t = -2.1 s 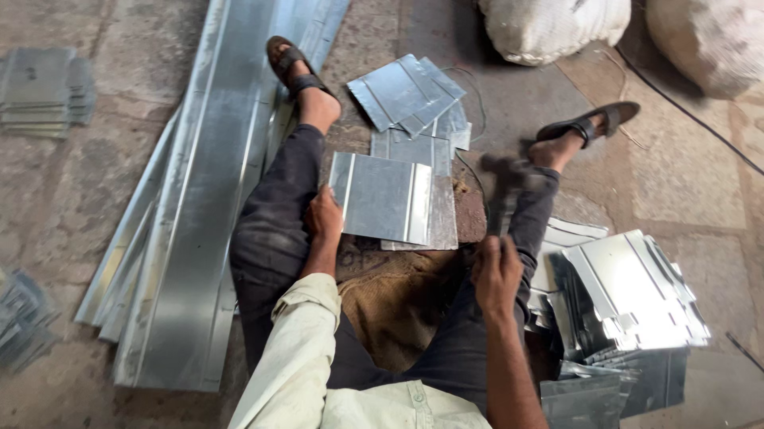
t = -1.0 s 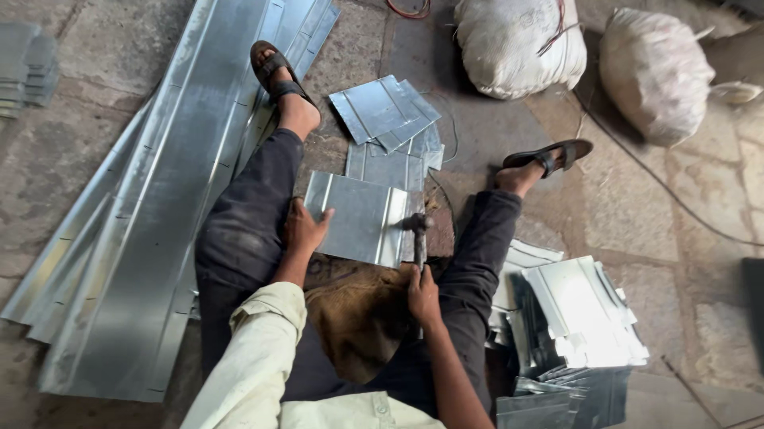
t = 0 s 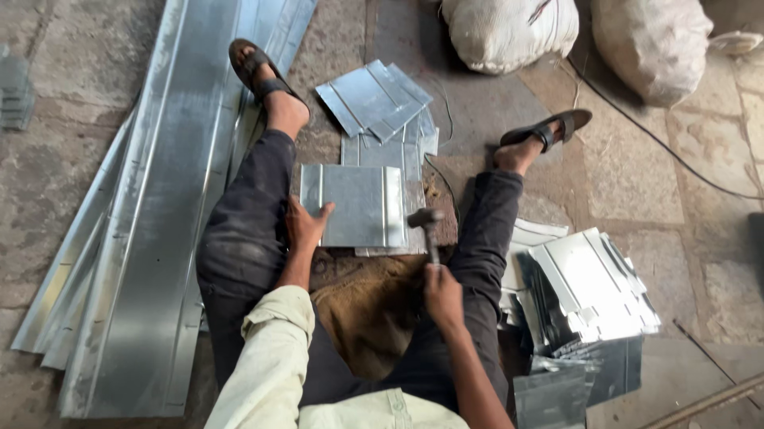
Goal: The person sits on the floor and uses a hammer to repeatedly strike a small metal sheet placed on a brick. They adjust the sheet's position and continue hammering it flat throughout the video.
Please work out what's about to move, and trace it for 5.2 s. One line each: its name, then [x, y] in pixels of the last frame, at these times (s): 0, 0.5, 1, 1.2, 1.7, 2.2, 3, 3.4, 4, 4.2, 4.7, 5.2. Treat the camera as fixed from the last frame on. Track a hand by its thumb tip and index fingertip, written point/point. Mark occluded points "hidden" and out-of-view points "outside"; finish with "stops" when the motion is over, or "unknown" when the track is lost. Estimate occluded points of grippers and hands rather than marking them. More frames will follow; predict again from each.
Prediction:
ball-peen hammer: [432, 253] [439, 242] [440, 264] [442, 262] [445, 268] [451, 264] [438, 260] [427, 276] [397, 266] [447, 252] [413, 258] [571, 320]
small ribbed metal sheet: [351, 206] [352, 210] [353, 201] [365, 203] [380, 213] [378, 184] [387, 176] [383, 176] [381, 175] [383, 173] [377, 172] [367, 176]
left hand: [334, 207]/[295, 196] [331, 203]/[291, 194] [305, 202]/[298, 202] [328, 228]/[321, 234] [351, 204]/[333, 213] [355, 182]/[337, 180] [365, 178]/[346, 171] [358, 183]/[341, 176] [353, 184]/[342, 179] [356, 186]/[340, 180] [352, 181]/[338, 174] [342, 189]/[327, 184]
right hand: [431, 262]/[432, 265] [440, 259]/[438, 270] [438, 273]/[432, 291] [444, 270]/[437, 288] [445, 277]/[439, 295] [445, 277]/[438, 290] [432, 281]/[424, 294] [404, 278]/[403, 288] [395, 281]/[400, 287] [440, 274]/[434, 286] [422, 278]/[421, 291] [493, 276]/[477, 264]

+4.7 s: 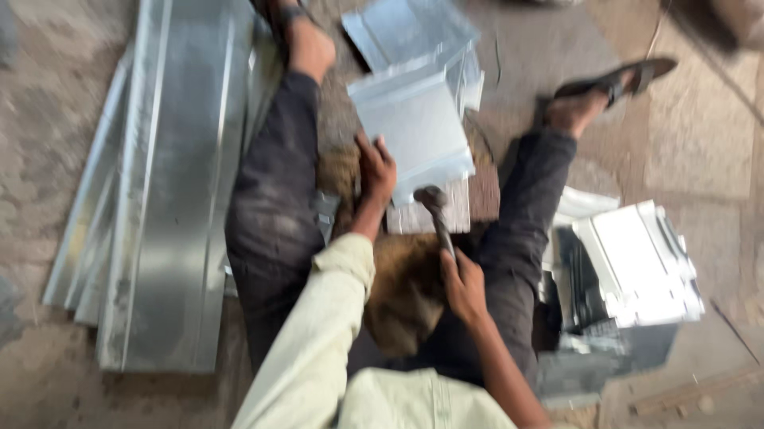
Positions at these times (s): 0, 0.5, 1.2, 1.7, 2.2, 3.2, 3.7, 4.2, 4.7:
ball-peen hammer: [444, 235] [619, 336] [664, 346] [706, 356] [686, 270] [473, 202] [484, 190] [468, 219] [469, 217]
small ribbed metal sheet: [411, 131] [398, 134] [393, 137] [373, 145] [372, 143] [368, 141] [372, 139] [403, 161] [387, 173]
left hand: [382, 140]/[365, 130] [369, 147]/[352, 139] [363, 152]/[348, 144] [348, 160]/[330, 154] [345, 163]/[326, 158] [340, 158]/[320, 151] [342, 156]/[321, 151] [368, 143]/[337, 116] [359, 173]/[328, 163]
right hand: [452, 259]/[449, 270] [536, 275]/[517, 255] [479, 242]/[469, 250] [643, 328]/[601, 281] [619, 285]/[568, 270] [483, 216]/[475, 226] [483, 208]/[472, 228] [469, 237]/[458, 255] [471, 235]/[461, 250]

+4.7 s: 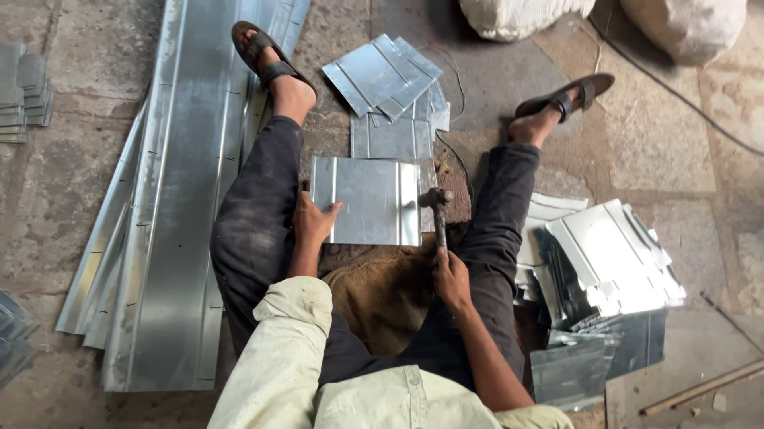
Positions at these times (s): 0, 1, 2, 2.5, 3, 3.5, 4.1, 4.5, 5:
ball-peen hammer: [441, 231] [440, 208] [449, 204] [452, 206] [448, 220] [431, 229] [428, 235] [444, 241] [440, 228]
small ribbed metal sheet: [365, 201] [358, 198] [356, 197] [360, 190] [357, 188] [353, 187] [347, 180] stops
left hand: [340, 203]/[312, 197] [333, 202]/[302, 196] [343, 206]/[309, 174] [350, 204]/[316, 170] [347, 199]/[314, 169] [343, 198]/[312, 173] [335, 197]/[308, 173] [319, 192]/[300, 180] [310, 189]/[294, 177]
right hand: [444, 247]/[438, 263] [452, 215]/[451, 227] [453, 223]/[449, 236] [455, 228]/[449, 240] [452, 242]/[447, 253] [435, 242]/[435, 255] [435, 259]/[433, 270] [447, 259]/[441, 272] [445, 247]/[442, 261]

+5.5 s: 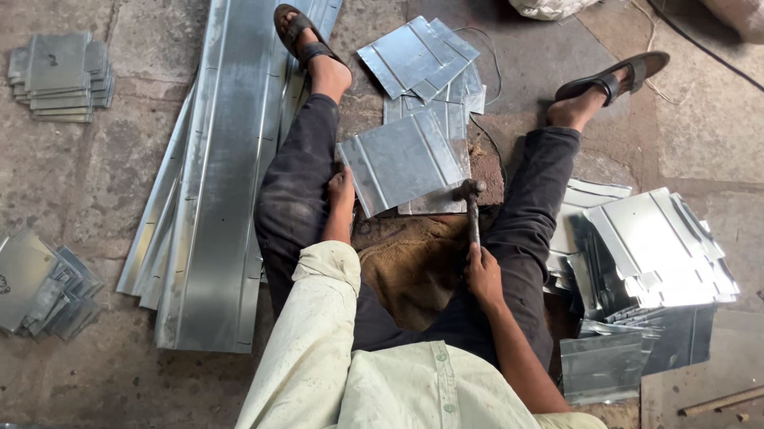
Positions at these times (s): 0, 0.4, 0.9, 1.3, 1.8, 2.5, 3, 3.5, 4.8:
ball-peen hammer: [474, 223] [475, 229] [502, 225] [484, 221] [469, 222] [494, 214] [505, 205] [485, 198] [470, 192]
small ribbed metal sheet: [400, 162] [428, 149] [424, 169] [401, 167] [388, 166] [386, 169] [390, 176] [391, 175] [393, 191]
left hand: [348, 168]/[352, 181] [363, 166]/[363, 165] [381, 196]/[373, 185] [371, 195]/[362, 189] [358, 180]/[339, 173] [355, 186]/[335, 174] [356, 189]/[334, 175] [357, 192]/[336, 178] [350, 191]/[339, 198]
right hand: [475, 244]/[468, 262] [478, 247]/[469, 263] [500, 244]/[486, 257] [483, 241]/[470, 251] [470, 242]/[464, 254] [490, 242]/[485, 254] [492, 229]/[486, 242] [483, 218]/[481, 228] [468, 212]/[470, 221]

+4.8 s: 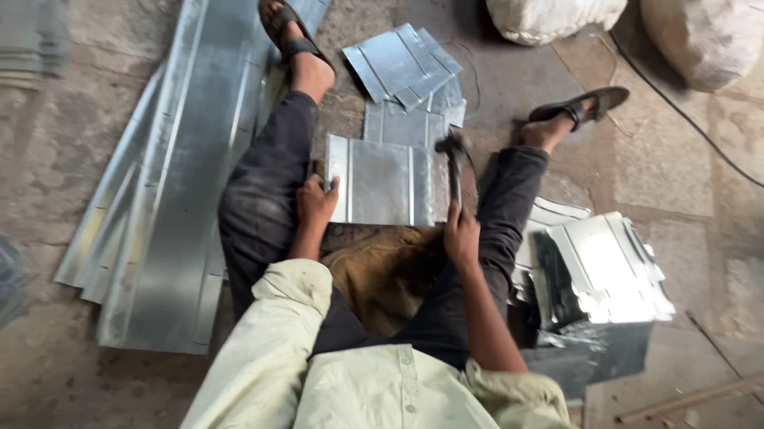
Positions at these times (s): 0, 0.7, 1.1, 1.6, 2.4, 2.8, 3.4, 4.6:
ball-peen hammer: [455, 185] [490, 231] [482, 228] [496, 229] [460, 218] [429, 213] [423, 218] [453, 212]
small ribbed metal sheet: [378, 181] [402, 155] [408, 148] [401, 145] [403, 141] [404, 140] [404, 137] [393, 141]
left hand: [336, 179]/[323, 186] [377, 205]/[368, 208] [380, 140]/[355, 131] [385, 139]/[363, 129] [386, 135]/[364, 124] [385, 135]/[363, 126] [380, 136]/[361, 128] [365, 143]/[350, 134]
right hand: [453, 205]/[454, 214] [484, 251]/[476, 266] [478, 250]/[469, 264] [479, 243]/[469, 253] [455, 234]/[452, 246] [437, 231]/[438, 246] [426, 235]/[427, 246] [447, 230]/[446, 242]

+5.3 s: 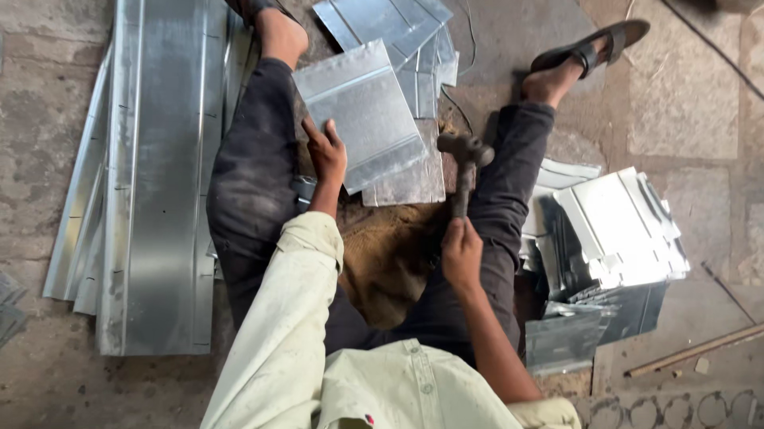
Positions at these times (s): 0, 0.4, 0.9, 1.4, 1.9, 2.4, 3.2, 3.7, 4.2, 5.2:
ball-peen hammer: [462, 194] [436, 207] [443, 214] [440, 215] [438, 207] [442, 206] [441, 196] [441, 198] [441, 202] [447, 203]
small ribbed metal sheet: [361, 116] [365, 122] [344, 125] outside [422, 13] stops
small ribbed metal sheet: hidden hidden hidden hidden [310, 188] [310, 188] [305, 189] [309, 191] [360, 158] [359, 141]
left hand: [328, 123]/[307, 115] [334, 127]/[308, 118] [310, 125]/[294, 118] [349, 57]/[345, 53] [318, 197]/[309, 169] [313, 192]/[314, 170] [322, 209]/[315, 183] [322, 196]/[308, 172] [347, 190]/[347, 167] [313, 125]/[304, 120]
right hand: [450, 214]/[445, 228] [442, 225]/[440, 234] [450, 229]/[441, 253] [448, 232]/[440, 257] [446, 221]/[438, 247] [447, 221]/[442, 246] [446, 210]/[440, 235] [447, 212]/[441, 238] [448, 214]/[442, 239] [441, 224]/[444, 231]

